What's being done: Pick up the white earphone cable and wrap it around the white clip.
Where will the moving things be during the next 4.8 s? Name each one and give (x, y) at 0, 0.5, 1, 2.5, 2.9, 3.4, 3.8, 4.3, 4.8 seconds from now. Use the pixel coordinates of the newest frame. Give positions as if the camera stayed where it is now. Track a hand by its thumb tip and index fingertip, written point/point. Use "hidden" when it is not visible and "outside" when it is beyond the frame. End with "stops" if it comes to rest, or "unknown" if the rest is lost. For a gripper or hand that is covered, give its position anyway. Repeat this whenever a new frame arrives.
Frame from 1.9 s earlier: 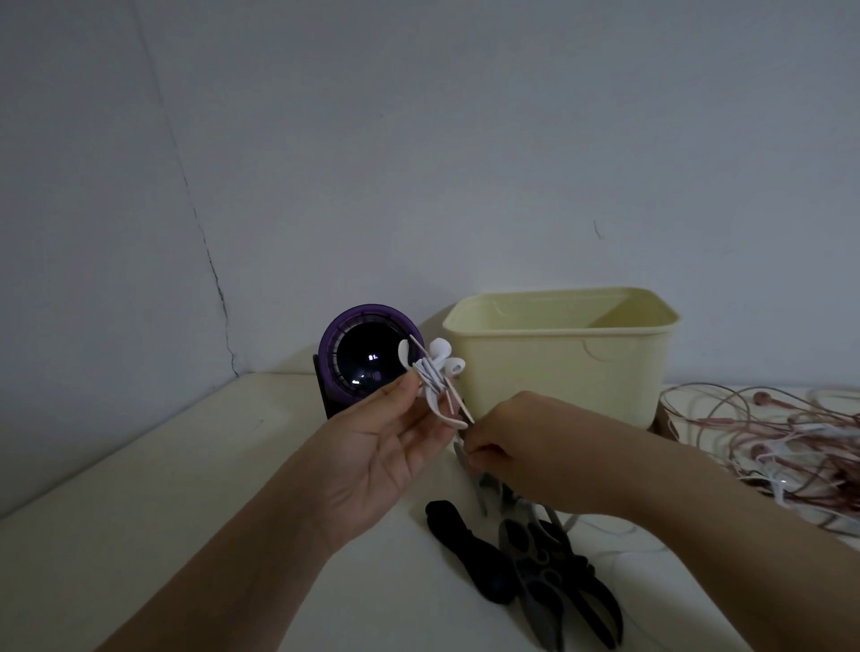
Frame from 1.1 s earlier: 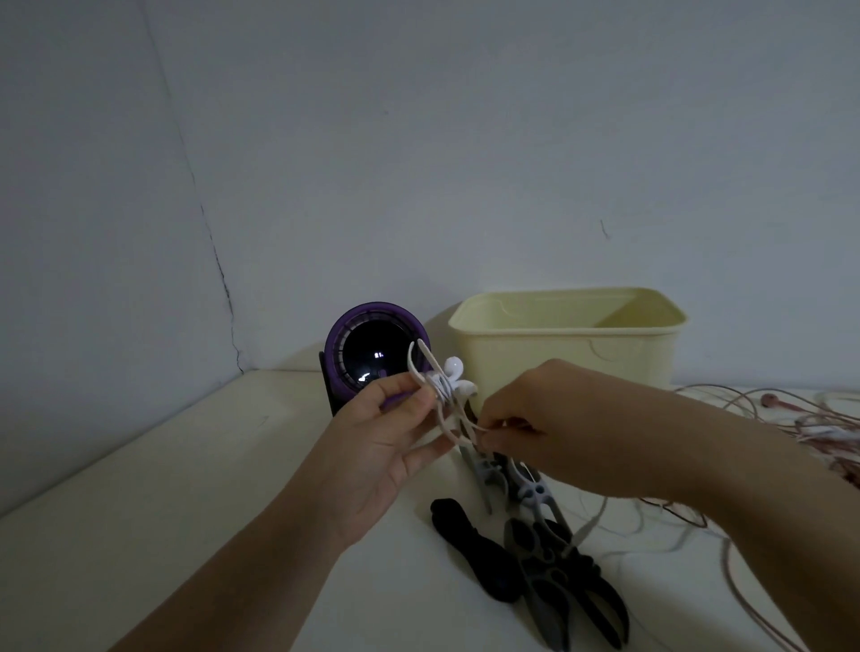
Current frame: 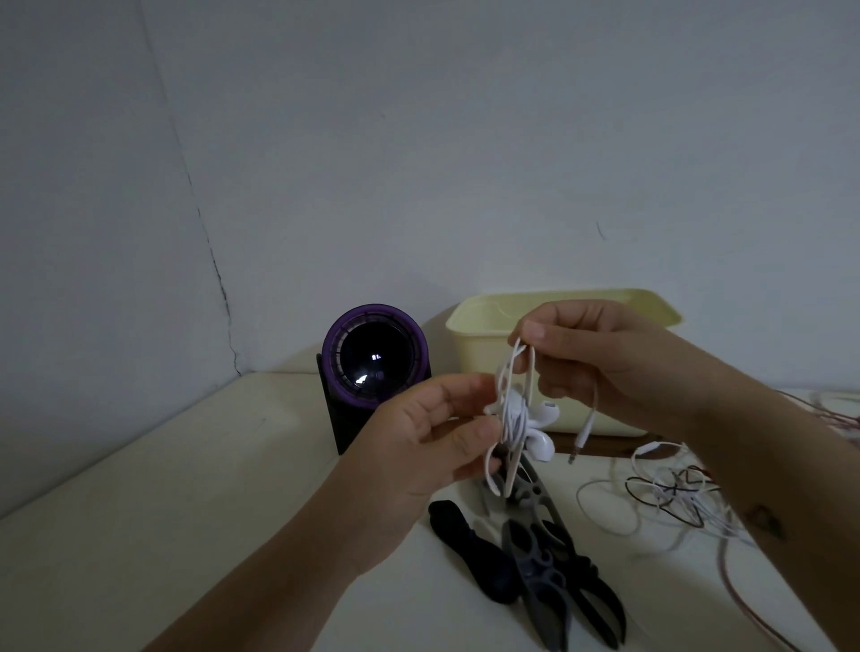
white clip wrapped with white earphones: (516, 418) (511, 424) (498, 392) (510, 417) (473, 409) (448, 411) (441, 416) (428, 404) (424, 409)
left hand: (492, 427)/(515, 391) (491, 430)/(514, 400) (490, 397)/(492, 368) (499, 411)/(521, 388) (488, 421)/(471, 384) (431, 371)/(483, 378) (433, 376)/(472, 375) (413, 369)/(442, 371) (403, 368)/(439, 372)
right hand: (519, 342)/(512, 360) (531, 346)/(518, 354) (478, 399)/(470, 415) (509, 371)/(512, 386) (472, 378)/(473, 389) (448, 382)/(458, 392) (465, 379)/(438, 392) (447, 376)/(434, 381) (439, 374)/(439, 378)

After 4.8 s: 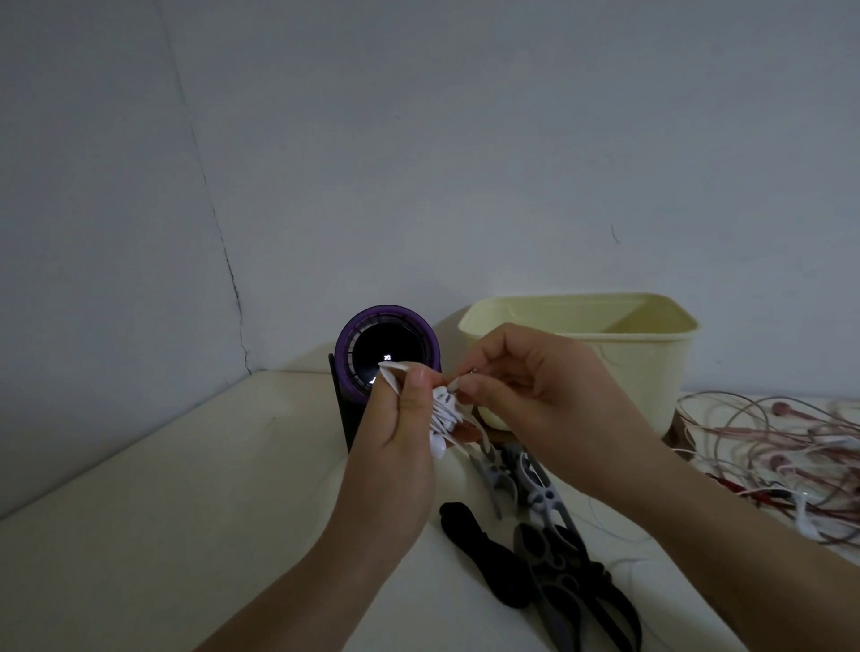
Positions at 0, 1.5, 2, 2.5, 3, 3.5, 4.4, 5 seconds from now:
white clip wrapped with white earphones: (441, 410) (426, 362) (419, 374) (440, 356) (438, 364) (439, 380) (439, 361) (435, 367)
left hand: (421, 368)/(455, 374) (455, 361)/(450, 332) (437, 369)/(446, 345) (450, 356)/(455, 334) (460, 376)/(449, 331) (435, 366)/(446, 325) (435, 364)/(450, 308) (430, 367)/(462, 322)
right hand: (456, 376)/(457, 380) (475, 344)/(463, 344) (471, 358)/(458, 362) (465, 369)/(448, 361) (451, 378)/(453, 384) (450, 391)/(454, 396) (444, 387)/(454, 398) (436, 388)/(444, 400)

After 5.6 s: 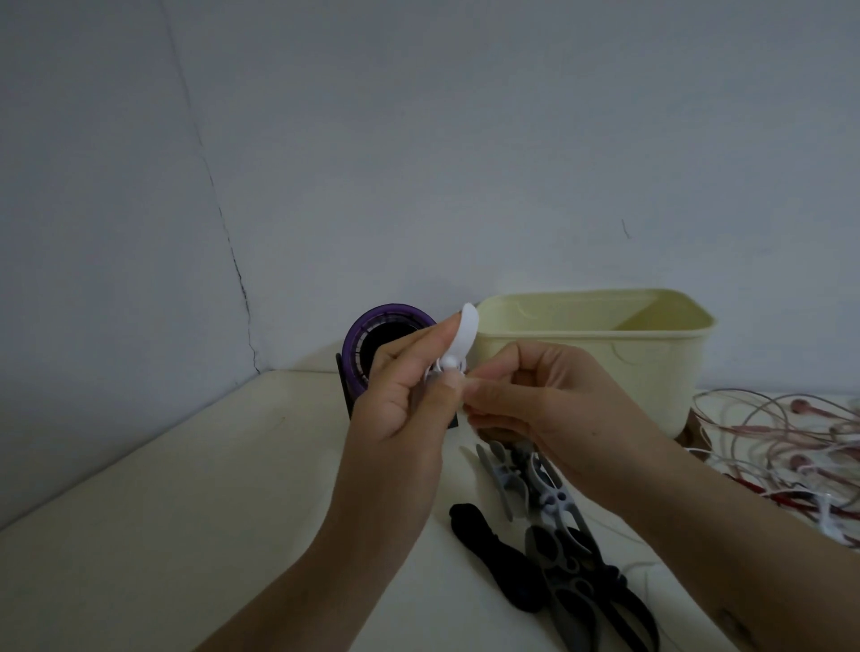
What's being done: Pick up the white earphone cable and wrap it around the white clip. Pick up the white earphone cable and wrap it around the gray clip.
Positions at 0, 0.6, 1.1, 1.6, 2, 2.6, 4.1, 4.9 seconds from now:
white clip wrapped with white earphones: (451, 362) (451, 351) (454, 337) (465, 353) (463, 358) (454, 343) (479, 367) hidden
left hand: (466, 373)/(474, 309) (450, 369)/(479, 299) (464, 355)/(460, 293) (464, 376)/(471, 322) (460, 381)/(478, 341) (443, 353)/(468, 319) (459, 358)/(495, 349) (515, 360)/(509, 319)
right hand: (451, 391)/(463, 394) (458, 381)/(435, 355) (465, 366)/(437, 336) (466, 377)/(443, 346) (467, 381)/(455, 359) (487, 361)/(477, 351) (496, 330)/(467, 302) (620, 283)/(610, 283)

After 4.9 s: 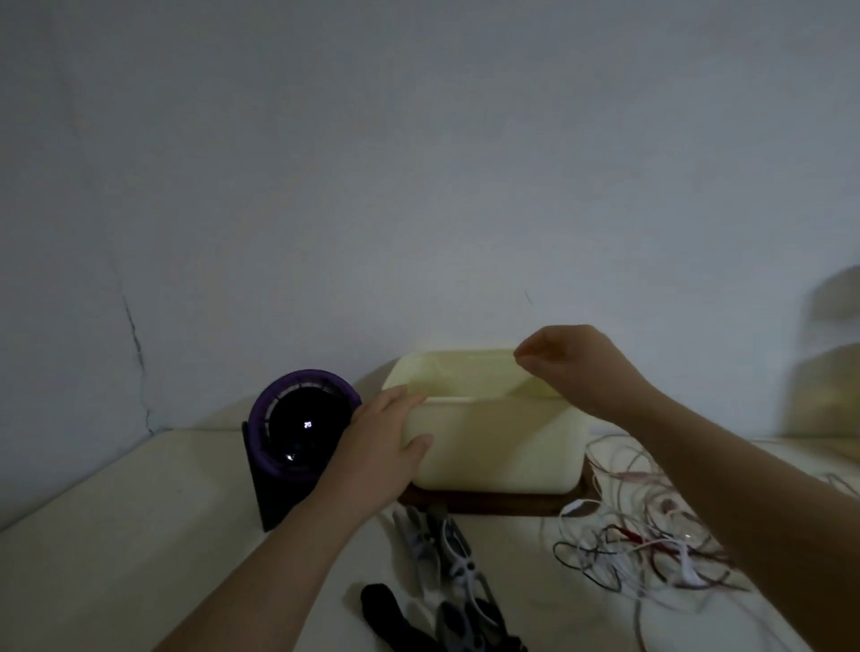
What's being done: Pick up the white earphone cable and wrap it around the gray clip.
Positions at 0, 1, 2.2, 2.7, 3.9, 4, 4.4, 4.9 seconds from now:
white earphones: (638, 542) (645, 478) (679, 217) (621, 226) outside (848, 229) (781, 293) (841, 367)
black and red earphones: (629, 546) (629, 546) (611, 420) (589, 407) (685, 344) (661, 340) (629, 335) (584, 412)
left hand: (430, 427)/(425, 384) (586, 466)/(586, 469) (492, 229)/(498, 238) (427, 259)/(439, 311) (690, 293)/(700, 302) (669, 285)/(684, 303) (662, 300)/(674, 326) (626, 357)/(634, 382)
right hand: (520, 355)/(512, 354) (668, 503)/(655, 506) (816, 237)/(768, 285) (749, 213)/(702, 250) (758, 49)/(690, 114) (727, 147)/(689, 162) (767, 249)/(753, 270) outside

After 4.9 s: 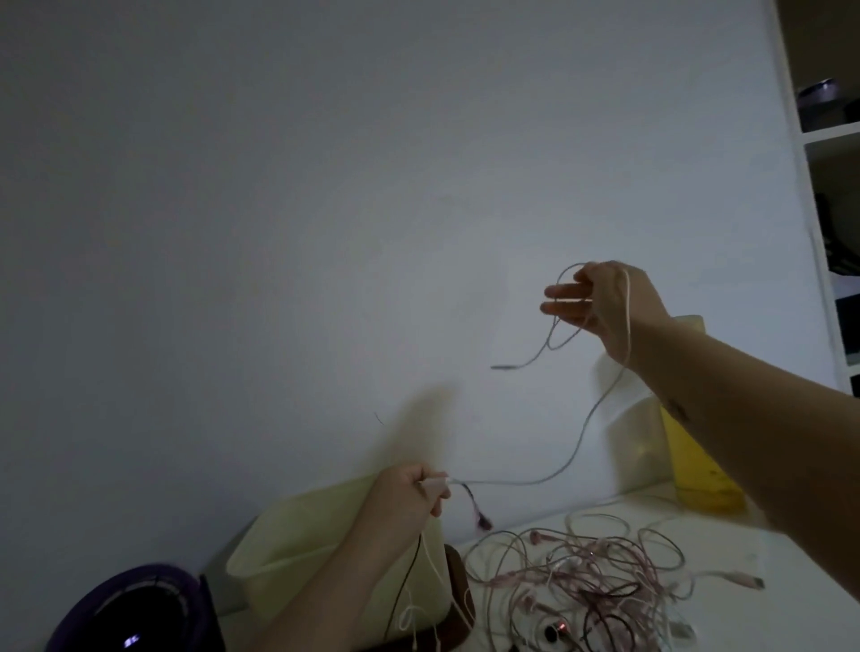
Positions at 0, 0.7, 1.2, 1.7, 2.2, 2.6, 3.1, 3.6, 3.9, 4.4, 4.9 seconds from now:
white earphones: (517, 481) (376, 527) (382, 528) (508, 483) (395, 507) (146, 639) outside outside outside outside outside
black and red earphones: (430, 531) (429, 536) (469, 534) outside outside outside outside outside outside outside hidden
left hand: (439, 474)/(445, 499) (380, 319)/(406, 326) (357, 324)/(394, 327) (502, 438)/(488, 455) (319, 343)/(340, 374) (68, 448)/(73, 505) outside (116, 573)/(87, 640) (163, 607)/(174, 634) (154, 621)/(175, 631) outside
right hand: (587, 271)/(569, 281) (408, 466)/(401, 447) (454, 460)/(456, 468) (528, 422)/(529, 431) (458, 364)/(446, 377) (258, 436)/(237, 470) outside (96, 628)/(93, 644) (179, 618)/(149, 640) (187, 642)/outside (185, 624)/(205, 615)

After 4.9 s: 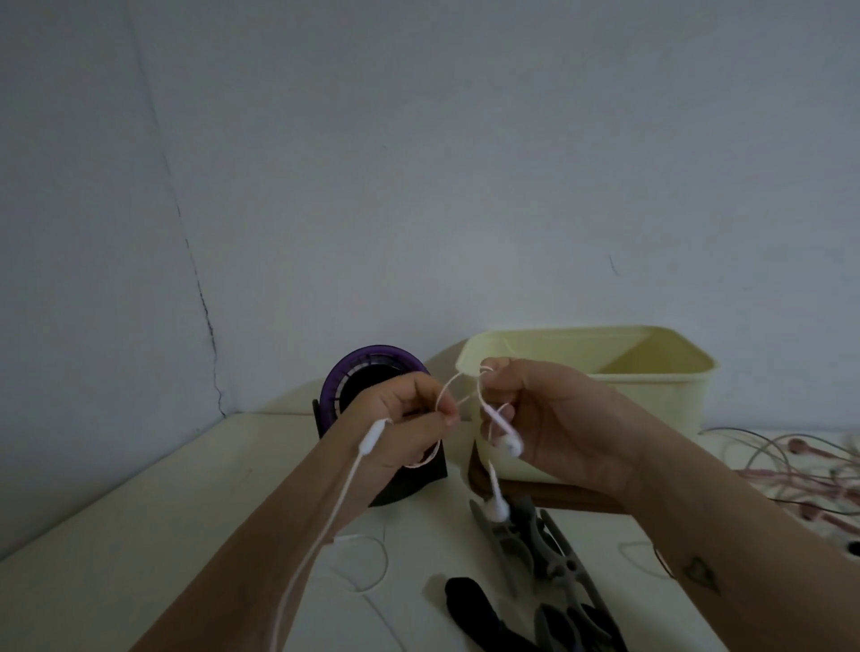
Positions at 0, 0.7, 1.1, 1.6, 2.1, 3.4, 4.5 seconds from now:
white earphones: (410, 423) (407, 422) (427, 467) (441, 469) (455, 481) (432, 436) (404, 406)
left hand: (460, 421)/(459, 421) (446, 404)/(462, 419) (493, 464)/(472, 448) (489, 451)/(466, 442) (489, 453)/(474, 444) (433, 413)/(443, 403) (422, 380)/(427, 384)
right hand: (476, 389)/(498, 387) (473, 379)/(477, 384) (468, 375)/(470, 382) (468, 371)/(470, 386) (462, 386)/(471, 402) (470, 392)/(466, 404) (451, 393)/(433, 419)

